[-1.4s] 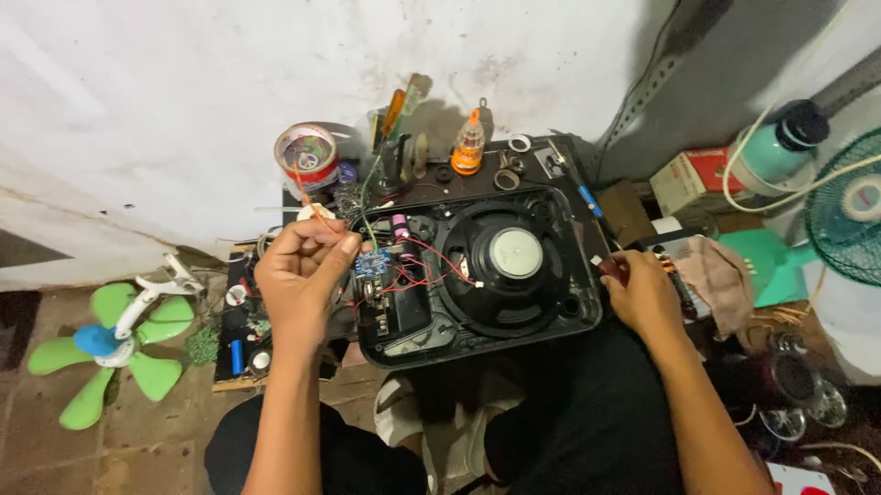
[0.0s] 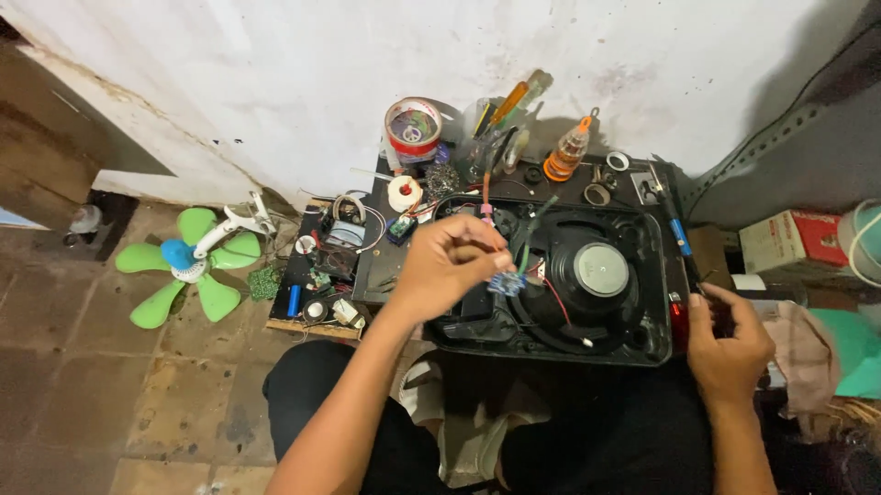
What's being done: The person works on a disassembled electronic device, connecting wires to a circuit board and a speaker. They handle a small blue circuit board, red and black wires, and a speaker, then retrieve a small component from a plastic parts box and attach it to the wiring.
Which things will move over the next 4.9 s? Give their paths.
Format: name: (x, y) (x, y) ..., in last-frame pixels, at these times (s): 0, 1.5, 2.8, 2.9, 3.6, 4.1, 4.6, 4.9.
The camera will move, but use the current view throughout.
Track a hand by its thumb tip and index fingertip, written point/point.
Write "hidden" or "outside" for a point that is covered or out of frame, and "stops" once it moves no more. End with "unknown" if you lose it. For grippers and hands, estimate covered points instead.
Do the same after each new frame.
small blue circuit board with orange and green wires: (507, 283) (591, 295) (593, 297) (593, 298) (582, 296) (591, 295) (592, 297) (601, 296)
left hand: (507, 258)/(503, 254) (466, 267)/(464, 266) (476, 203)/(472, 198) (503, 223)/(492, 207) (411, 220)/(414, 218) (413, 244)/(417, 243) (455, 217)/(454, 200) (462, 258)/(465, 252)
right hand: (698, 300)/(706, 287) (607, 293)/(606, 291) (608, 293)/(607, 293) (608, 293)/(607, 293) (599, 296)/(596, 287) (603, 289)/(604, 285) (606, 289)/(605, 283) (618, 284)/(618, 283)

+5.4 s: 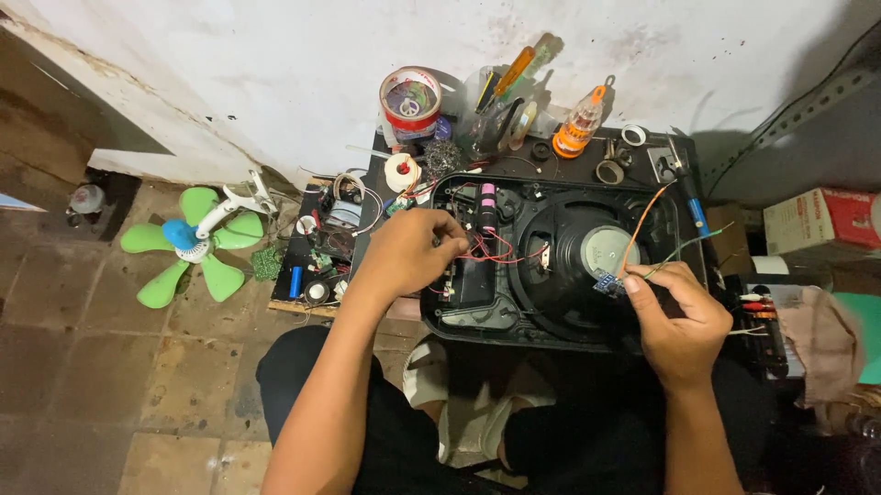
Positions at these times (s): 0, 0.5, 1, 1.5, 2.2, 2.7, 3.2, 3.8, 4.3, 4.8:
small blue circuit board with orange and green wires: (608, 283) (608, 285) (607, 285) (598, 289) (575, 295) (576, 294) (575, 300) (572, 291) stops
left hand: (460, 242)/(461, 252) (450, 233)/(454, 233) (451, 244)/(468, 236) (435, 239)/(467, 224) (454, 242)/(463, 208) (459, 233)/(468, 209) (569, 316)/(586, 273) (565, 300)/(578, 266) stops
right hand: (630, 275)/(627, 270) (631, 277)/(628, 271) (627, 278)/(626, 270) (620, 282)/(620, 274) (591, 287)/(593, 282) (595, 288)/(601, 276) (590, 286)/(592, 276) (570, 314)/(588, 277) stops

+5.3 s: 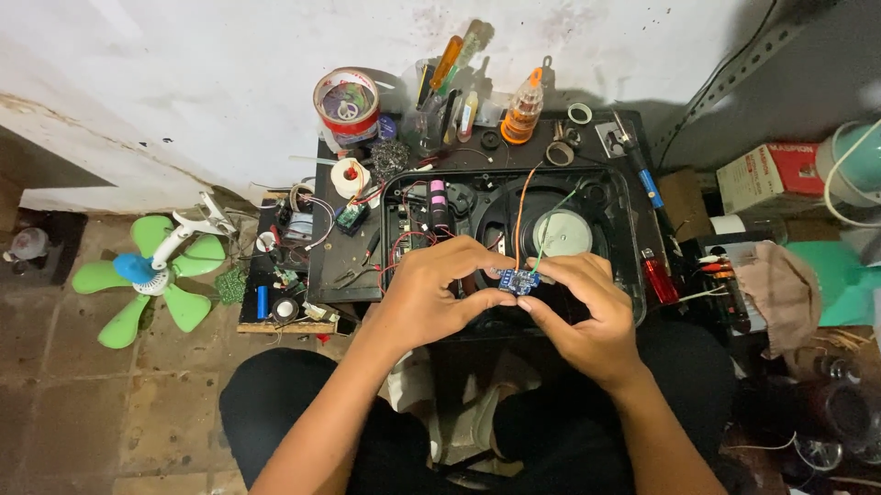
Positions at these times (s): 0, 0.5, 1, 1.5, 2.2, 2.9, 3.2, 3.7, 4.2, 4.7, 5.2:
small blue circuit board with orange and green wires: (518, 281) (516, 279) (538, 305) (552, 309) (524, 322) (483, 329) (483, 323) (464, 316) (447, 315) stops
thin red and black wires: (414, 241) (414, 241) (414, 241) (414, 241) (434, 246) (437, 248) (439, 248) (441, 242) (445, 244) stops
left hand: (510, 293)/(517, 261) (508, 292)/(515, 261) (540, 329)/(536, 297) (426, 233)/(420, 235) (410, 239)/(417, 235) (409, 230)/(424, 228) (410, 233)/(425, 229) (419, 224)/(428, 211) (423, 230)/(425, 212) (432, 235)/(429, 225) (432, 234)/(432, 225)
right hand: (523, 296)/(532, 262) (527, 295)/(540, 260) (554, 277)/(556, 256) (564, 270)/(566, 254) (520, 289)/(518, 279) (487, 303)/(481, 293) (480, 295)/(476, 285) (468, 295)/(467, 282) (462, 291)/(460, 279) (460, 290)/(458, 278) (446, 286)/(448, 267)

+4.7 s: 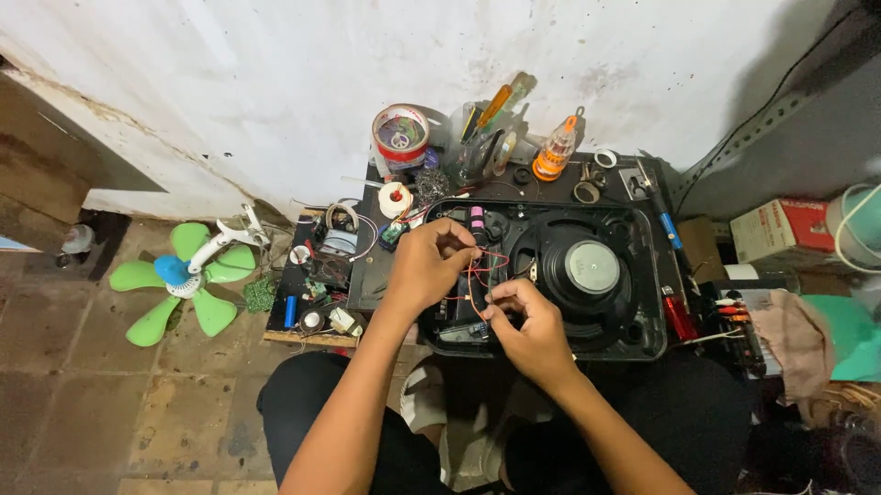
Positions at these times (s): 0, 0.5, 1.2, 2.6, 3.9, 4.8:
small blue circuit board with orange and green wires: (480, 330) (476, 329) (487, 322) (487, 354) (478, 323) (478, 326)
left hand: (473, 255)/(471, 245) (471, 254)/(473, 246) (489, 255)/(475, 255) (435, 308)/(427, 283) (467, 255)/(458, 232) (437, 239)/(433, 228)
right hand: (493, 308)/(493, 297) (481, 303)/(484, 286) (506, 301)/(504, 280) (481, 310)/(482, 299) (479, 278)/(484, 266) (491, 284)/(497, 279)

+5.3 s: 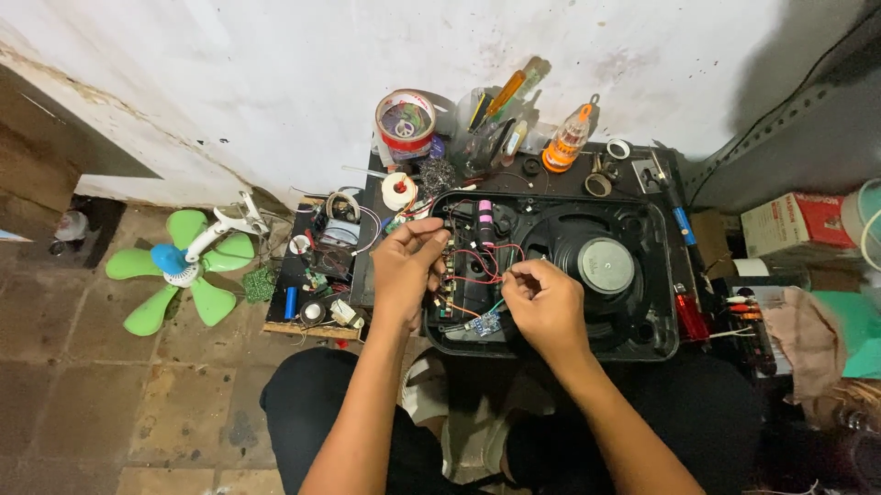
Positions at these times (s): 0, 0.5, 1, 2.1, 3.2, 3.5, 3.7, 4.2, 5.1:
left hand: (442, 236)/(438, 225) (432, 234)/(431, 225) (447, 246)/(440, 234) (470, 247)/(466, 240) (477, 245)/(477, 236) (479, 244)/(480, 235) (476, 246)/(481, 235) (486, 245)/(493, 241) (476, 238)/(484, 241)
right hand: (508, 280)/(509, 277) (516, 282)/(520, 281) (518, 283)/(521, 278) (505, 281)/(499, 263) (495, 251)/(493, 243) (494, 250)/(493, 240) (498, 248)/(493, 242) (500, 249)/(499, 244) (507, 252)/(513, 234)

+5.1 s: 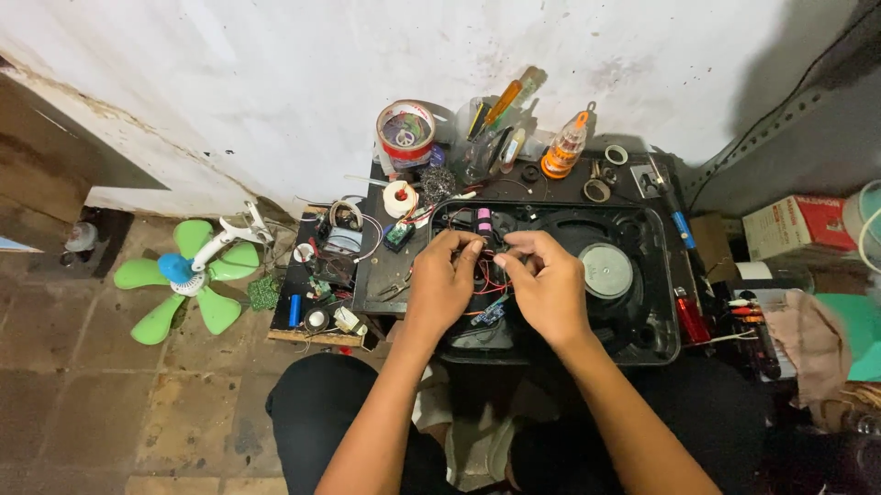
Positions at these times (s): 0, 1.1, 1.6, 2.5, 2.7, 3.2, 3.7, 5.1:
small blue circuit board with orange and green wires: (489, 315) (490, 315) (486, 316) (580, 364) (622, 365) (639, 343) stops
thin red and black wires: (486, 275) (483, 275) (482, 273) (492, 272) (496, 272) (500, 274) (498, 274) (445, 249)
left hand: (473, 243)/(482, 246) (475, 242)/(483, 246) (469, 242)/(477, 244) (463, 243)/(474, 244) (467, 247)/(476, 249) (471, 248)/(482, 250) (473, 249)/(481, 252) (430, 245)/(431, 225)
right hand: (505, 257)/(510, 240) (494, 259)/(495, 245) (510, 273)/(510, 256) (587, 314)/(582, 285) (636, 298)/(632, 272) (647, 276)/(655, 259) (667, 268)/(665, 263) (785, 470)/(793, 454)

